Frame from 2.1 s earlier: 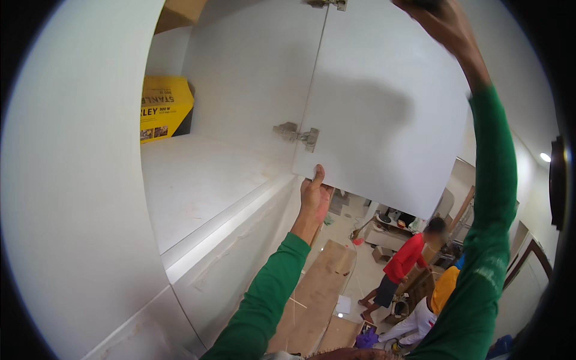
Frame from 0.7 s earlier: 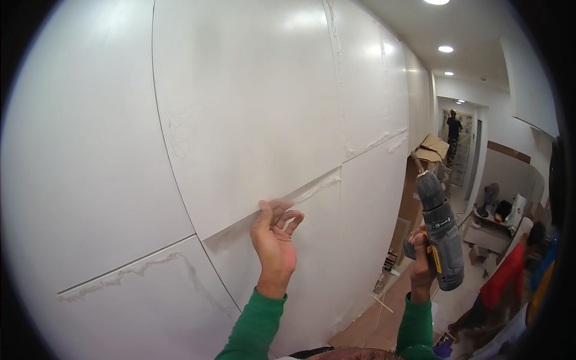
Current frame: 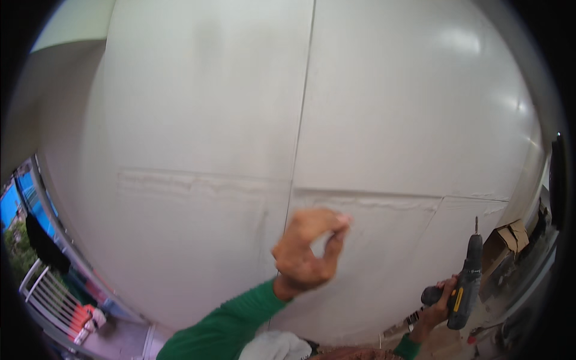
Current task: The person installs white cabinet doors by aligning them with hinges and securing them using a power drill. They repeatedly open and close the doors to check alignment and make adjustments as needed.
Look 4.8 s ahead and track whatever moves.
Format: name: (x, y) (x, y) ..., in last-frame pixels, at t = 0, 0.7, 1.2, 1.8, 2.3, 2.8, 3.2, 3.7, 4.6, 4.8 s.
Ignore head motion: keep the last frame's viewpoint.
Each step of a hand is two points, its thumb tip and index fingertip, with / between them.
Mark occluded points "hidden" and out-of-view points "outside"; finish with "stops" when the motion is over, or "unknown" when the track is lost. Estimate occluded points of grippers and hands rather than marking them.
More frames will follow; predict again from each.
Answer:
gray and yellow cordless drill: (465, 290) (470, 285) (454, 294) (404, 307) (395, 302) (398, 297) (409, 289) (421, 288) (443, 271) (437, 258)
left hand: (336, 224)/(336, 217) (309, 172)/(290, 162) (300, 152)/(287, 121) (414, 166)/(437, 152) (440, 178)/(458, 167) (446, 179)/(466, 165) (406, 21)/outside (408, 1)/outside (168, 147)/(170, 124) (182, 178)/(176, 151)
right hand: (453, 279)/(455, 275) (456, 279)/(458, 275) (441, 285)/(442, 282) (394, 301)/(392, 298) (385, 300)/(382, 299) (388, 296)/(386, 295) (393, 296)/(391, 289) (410, 291)/(407, 285) (433, 288)/(422, 275) (427, 276)/(416, 265)

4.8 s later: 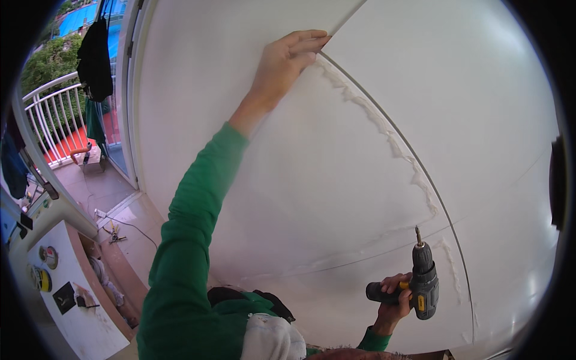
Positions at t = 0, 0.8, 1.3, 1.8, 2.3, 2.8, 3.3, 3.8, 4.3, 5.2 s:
gray and yellow cordless drill: (424, 283) (404, 285) (373, 293) (362, 301) (363, 296) (360, 301) (338, 286) (337, 295) (332, 293) (331, 291)
white cabinet door: (513, 252) (513, 252) (513, 252) (513, 252) (513, 252) (513, 252) (513, 252) (513, 252) (513, 252) (533, 188)
left hand: (314, 53)/(323, 36) (336, 59)/(330, 28) (328, 49)/(322, 27) (339, 39)/(343, 18) (418, 171)/(442, 175) (423, 178)/(446, 180) (526, 128)/(538, 126) unknown
right hand: (407, 291)/(403, 277) (390, 292)/(384, 276) (365, 298)/(366, 285) (356, 306)/(356, 295) (353, 300)/(351, 290) (351, 303)/(348, 294) (339, 295)/(346, 288) (342, 304)/(344, 299) (333, 299)/(332, 295) (321, 293)/(323, 291)

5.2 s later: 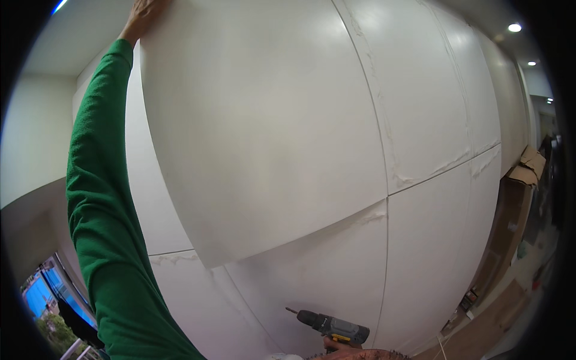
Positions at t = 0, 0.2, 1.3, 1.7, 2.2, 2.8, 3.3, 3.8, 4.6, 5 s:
gray and yellow cordless drill: (337, 328) (339, 328) (341, 333) (354, 335) (335, 299) (241, 202) (244, 203) (200, 224) stops
white cabinet door: (256, 112) (253, 119) (449, 114) (353, 81) (353, 81) (353, 81) hidden hidden hidden hidden
white cabinet door: (148, 193) (148, 193) (148, 193) (148, 193) (148, 193) (106, 249) (75, 265) (68, 262) stops
left hand: (171, 5)/outside outside unknown
right hand: (321, 341)/(323, 338) (320, 344)/(322, 344) (324, 340)/(327, 336) (331, 342)/(334, 337) (300, 309)/(310, 299) (255, 216)/(248, 192) (263, 213)/(249, 189) (192, 203)/(190, 186) (124, 226)/(127, 226) (117, 212)/(123, 211)

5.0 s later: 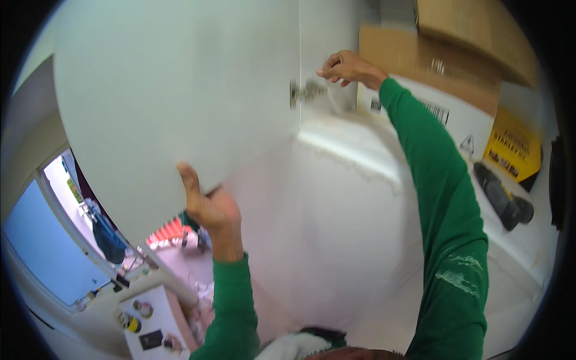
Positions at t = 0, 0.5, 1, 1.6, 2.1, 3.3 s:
white cabinet door: (176, 99) (176, 69) (172, 72) (176, 97) (180, 95) (176, 74)
left hand: (179, 167)/(177, 151) (187, 170)/(179, 159) (176, 177)/(178, 160) (162, 173)/(165, 159) (157, 164)/(158, 153) (174, 169)/(175, 154)
right hand: (318, 66)/(326, 70) outside outside outside outside outside

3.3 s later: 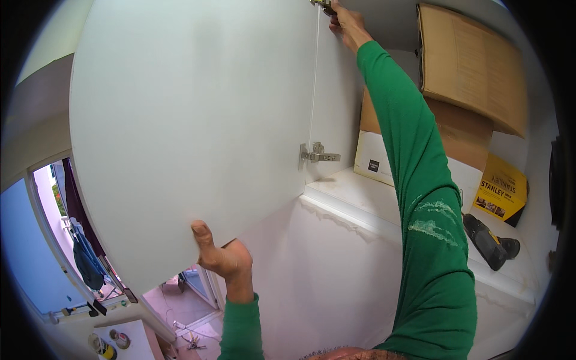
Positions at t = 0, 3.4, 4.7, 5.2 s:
white cabinet door: (189, 117) (302, 269) outside hidden
left hand: (187, 225)/(184, 206) (493, 242)/(445, 189) unknown
right hand: (334, 5)/(327, 13) outside unknown

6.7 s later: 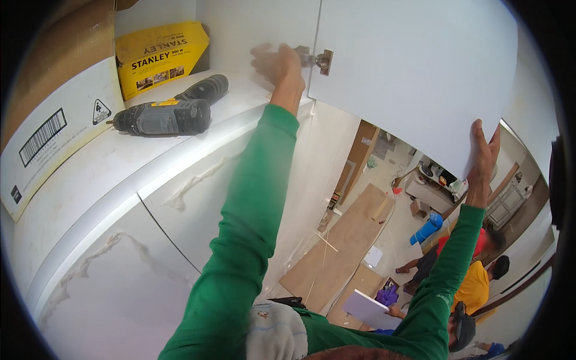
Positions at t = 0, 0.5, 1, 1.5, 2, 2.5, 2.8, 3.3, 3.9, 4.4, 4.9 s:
white cabinet door: (423, 58) (425, 13) (420, 22) (414, 43) (415, 68) (424, 69) (445, 64) (483, 96) (483, 162) (419, 140) (385, 145)
left hand: (283, 49)/(271, 45) outside outside outside (268, 28)/(262, 32) (292, 52)/(285, 54) (311, 45)/(301, 45) (344, 72)/(349, 83) (298, 85)/(300, 101) (383, 227)/(347, 185) (336, 199)/(319, 195)
right hand: (477, 120)/(482, 112) (477, 122)/(481, 114) (479, 125)/(480, 119) (479, 124)/(480, 117) (482, 125)/(483, 117) (486, 127)/(487, 117) (498, 134)/(498, 125) (486, 201)/(487, 189) (476, 219)/(472, 204) (424, 186)/(407, 172) (379, 208)/(358, 198)

